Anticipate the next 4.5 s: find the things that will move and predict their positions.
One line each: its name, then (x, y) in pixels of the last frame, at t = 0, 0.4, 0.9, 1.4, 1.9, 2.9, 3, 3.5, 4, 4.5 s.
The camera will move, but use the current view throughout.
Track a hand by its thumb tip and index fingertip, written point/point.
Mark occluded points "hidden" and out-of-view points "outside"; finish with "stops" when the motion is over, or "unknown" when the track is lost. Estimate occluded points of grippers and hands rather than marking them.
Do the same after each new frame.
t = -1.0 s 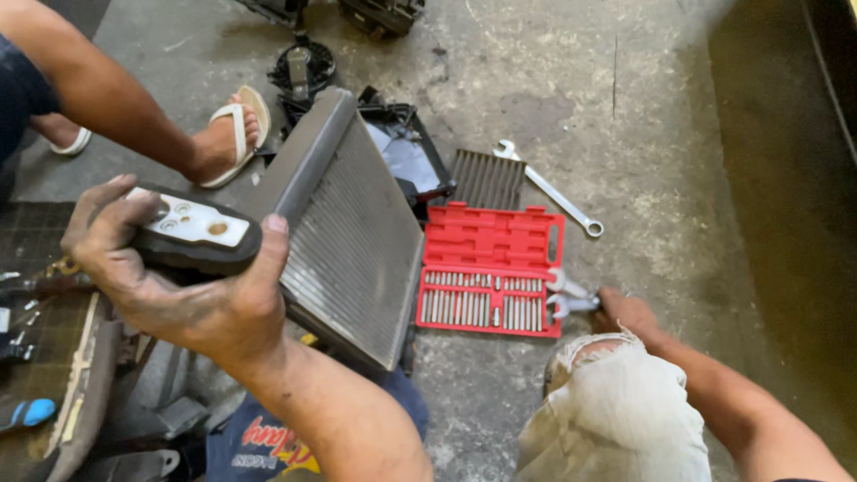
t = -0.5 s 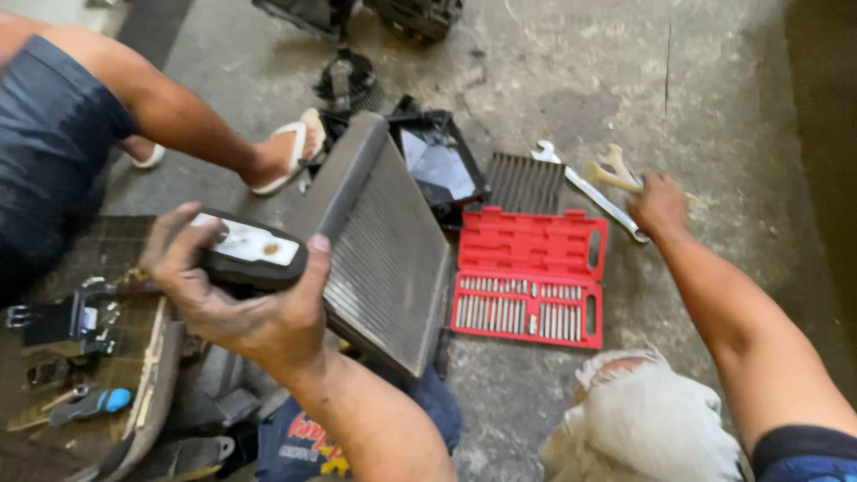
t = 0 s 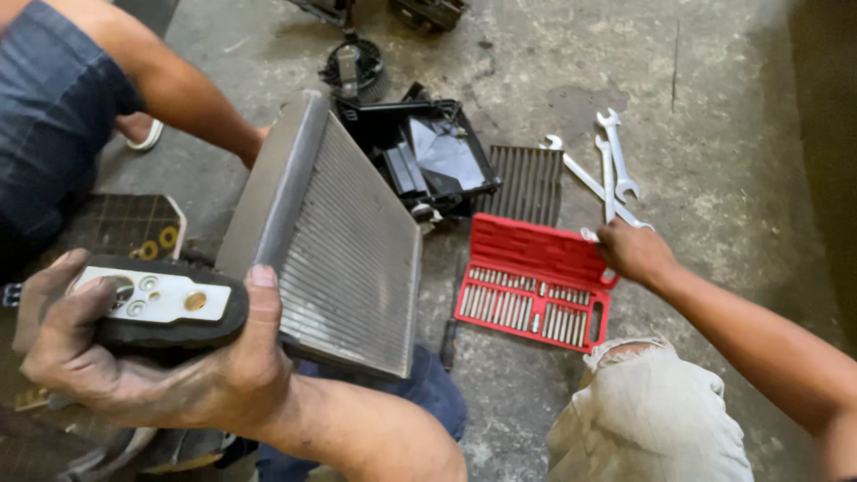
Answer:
grey finned evaporator core: (328, 248) (295, 262) (327, 256) (332, 274) (320, 257) (401, 223) (464, 203) (585, 208) (539, 210) (526, 258)
red plastic bit set case: (536, 284) (522, 304) (530, 306) (530, 303) (520, 295) (537, 313) stops
small silver wrench: (591, 236) (565, 339) (545, 337) (471, 310) (475, 310) (604, 253) (641, 191) (702, 134) (538, 55) hidden
left hand: (260, 262)/(117, 287) (244, 257)/(107, 280) (261, 251)/(130, 268) (280, 270)/(148, 268) (310, 258)/(193, 249) (381, 221)/(284, 198) (447, 207)/(366, 162) (538, 197)/(479, 122) (551, 203)/(520, 146) (451, 171)/(459, 161)
right hand: (598, 250)/(605, 245) (569, 348)/(564, 327) (558, 352)/(561, 328) (474, 327)/(468, 286) (486, 324)/(474, 284) (591, 256)/(594, 253) (635, 202)/(629, 195) (680, 158)/(671, 171) (553, 79)/(558, 67) (462, 184)/(464, 175)

